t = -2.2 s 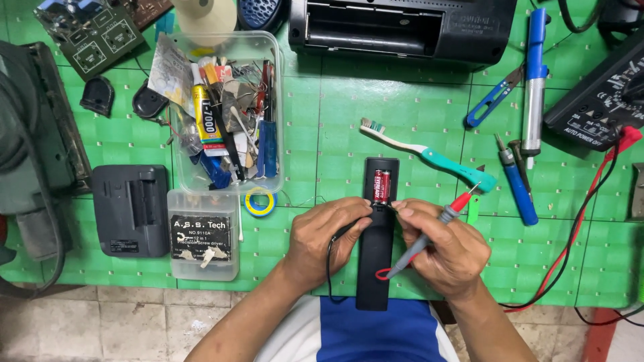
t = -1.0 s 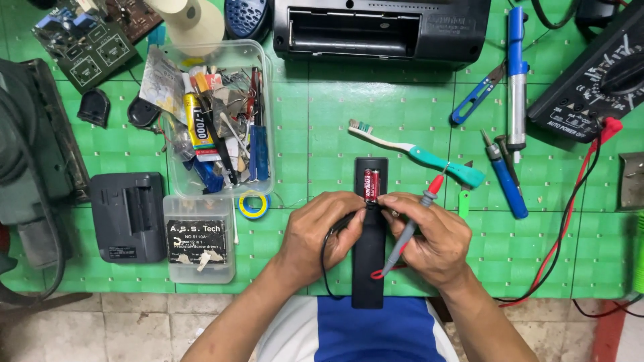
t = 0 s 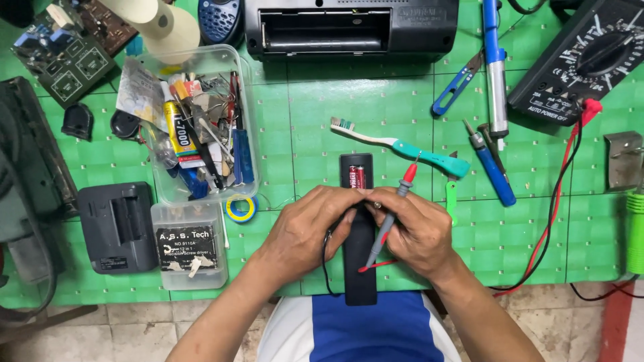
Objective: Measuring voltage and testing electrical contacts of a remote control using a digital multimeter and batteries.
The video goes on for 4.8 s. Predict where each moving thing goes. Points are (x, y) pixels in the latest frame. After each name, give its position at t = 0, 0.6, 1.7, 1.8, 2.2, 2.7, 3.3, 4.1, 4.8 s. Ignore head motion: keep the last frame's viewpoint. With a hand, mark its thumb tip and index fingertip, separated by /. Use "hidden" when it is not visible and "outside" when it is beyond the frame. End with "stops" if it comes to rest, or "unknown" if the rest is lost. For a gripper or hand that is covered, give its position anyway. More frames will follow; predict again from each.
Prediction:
red and grey multimeter probe: (391, 216) (390, 216) (388, 214) (389, 215) (389, 214) (412, 221) (425, 263) (421, 254) (421, 252)
left hand: (358, 213)/(368, 195) (355, 213)/(375, 194) (354, 218)/(383, 202) (354, 218)/(382, 201) stops
right hand: (370, 202)/(366, 195) (374, 200)/(366, 197) (372, 197)/(366, 194) (372, 197)/(367, 194) (372, 197)/(365, 192) (384, 210)/(386, 193) (401, 244)/(400, 233) (398, 238)/(399, 225) (398, 237)/(398, 224)

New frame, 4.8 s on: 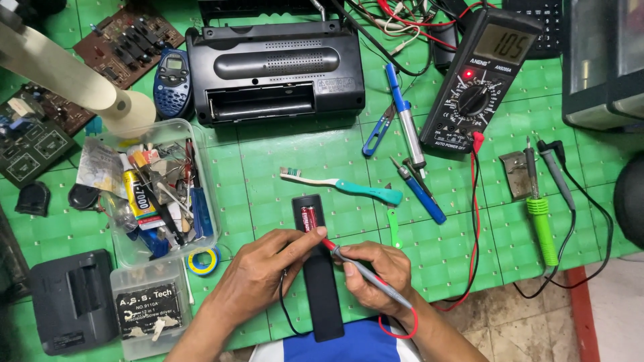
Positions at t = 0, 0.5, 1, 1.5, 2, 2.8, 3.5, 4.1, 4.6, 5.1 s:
red and grey multimeter probe: (367, 274) (367, 273) (472, 214) (480, 132) (488, 124) (475, 115) (483, 97) (484, 94) (486, 90) (482, 94)
right hand: (345, 263)/(345, 251) (345, 261)/(345, 251) (487, 168)/(481, 158) (482, 107)/(480, 91) (476, 102)/(480, 93) (476, 103)/(500, 104) (480, 101)/(497, 108) (474, 101)/(497, 111) (474, 96)/(501, 111) (474, 101)/(497, 109)

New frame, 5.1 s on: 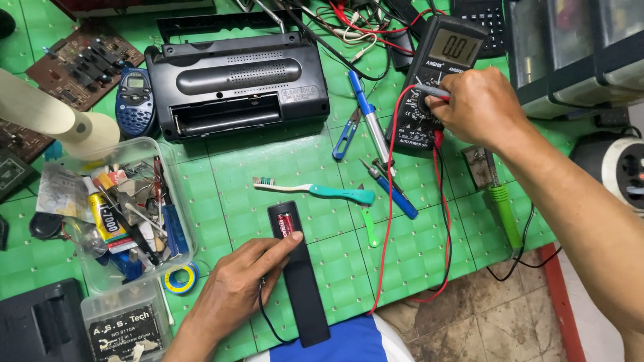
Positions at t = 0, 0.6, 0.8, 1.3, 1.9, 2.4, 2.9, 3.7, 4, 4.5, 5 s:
red and grey multimeter probe: (438, 93) (487, 142) (463, 213) (356, 265) (344, 266) stops
right hand: (431, 100)/(452, 106) (471, 117)/(474, 128) (476, 214)/(442, 171) (333, 259)/(332, 249) (325, 261)/(321, 251) stops

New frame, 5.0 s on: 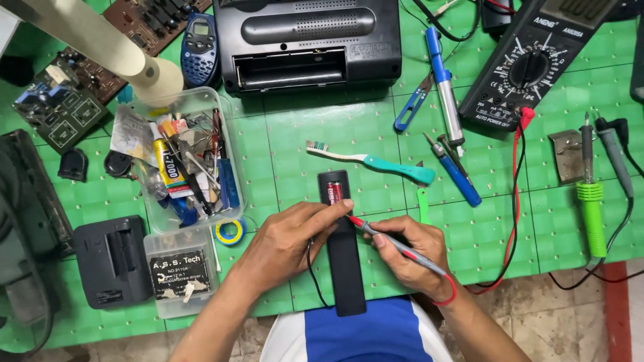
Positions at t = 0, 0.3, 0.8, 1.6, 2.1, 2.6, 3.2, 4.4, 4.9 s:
red and grey multimeter probe: (399, 246) (398, 246) (399, 247) (402, 248) (398, 247) (394, 247) (399, 248) (404, 239) (415, 211)
right hand: (375, 238)/(373, 228) (376, 235)/(369, 227) (381, 238)/(376, 226) (383, 240)/(378, 228) (378, 239)/(372, 227) (375, 239)/(372, 225) (378, 238)/(374, 227) (383, 232)/(387, 218) (390, 206)/(384, 208)

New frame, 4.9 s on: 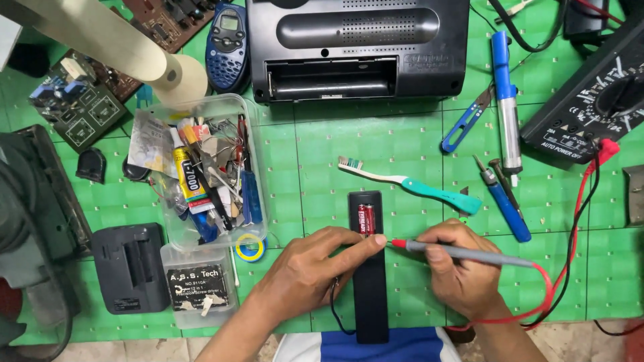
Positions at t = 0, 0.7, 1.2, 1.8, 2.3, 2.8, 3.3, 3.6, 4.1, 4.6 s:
red and grey multimeter probe: (461, 253) (439, 248) (425, 245) (413, 255) (409, 262) (409, 263) (411, 262) (420, 257) stops
right hand: (432, 245)/(422, 241) (404, 243)/(405, 241) (390, 241)/(399, 242) (385, 255)/(409, 259) (385, 257)/(407, 261) (384, 258)/(407, 260) (387, 256)/(408, 260) (392, 253)/(412, 263) (389, 253)/(405, 256) (390, 253)/(408, 258)

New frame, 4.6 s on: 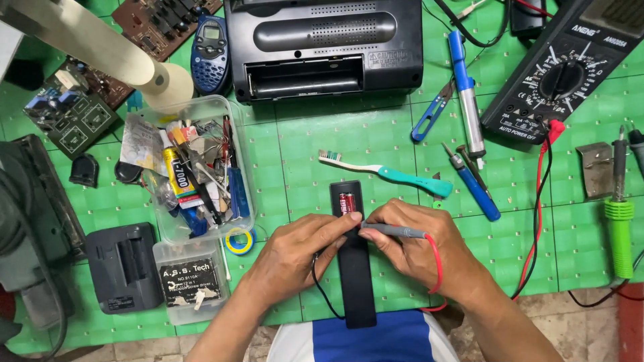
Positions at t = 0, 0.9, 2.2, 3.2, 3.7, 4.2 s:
red and grey multimeter probe: (392, 230) (389, 230) (395, 250) (404, 247) (400, 248) (395, 252)
right hand: (364, 230)/(381, 235) (363, 231)/(381, 235) (365, 244)/(371, 235) (369, 242)/(368, 230) (366, 245)/(368, 233) (365, 245)/(366, 235)

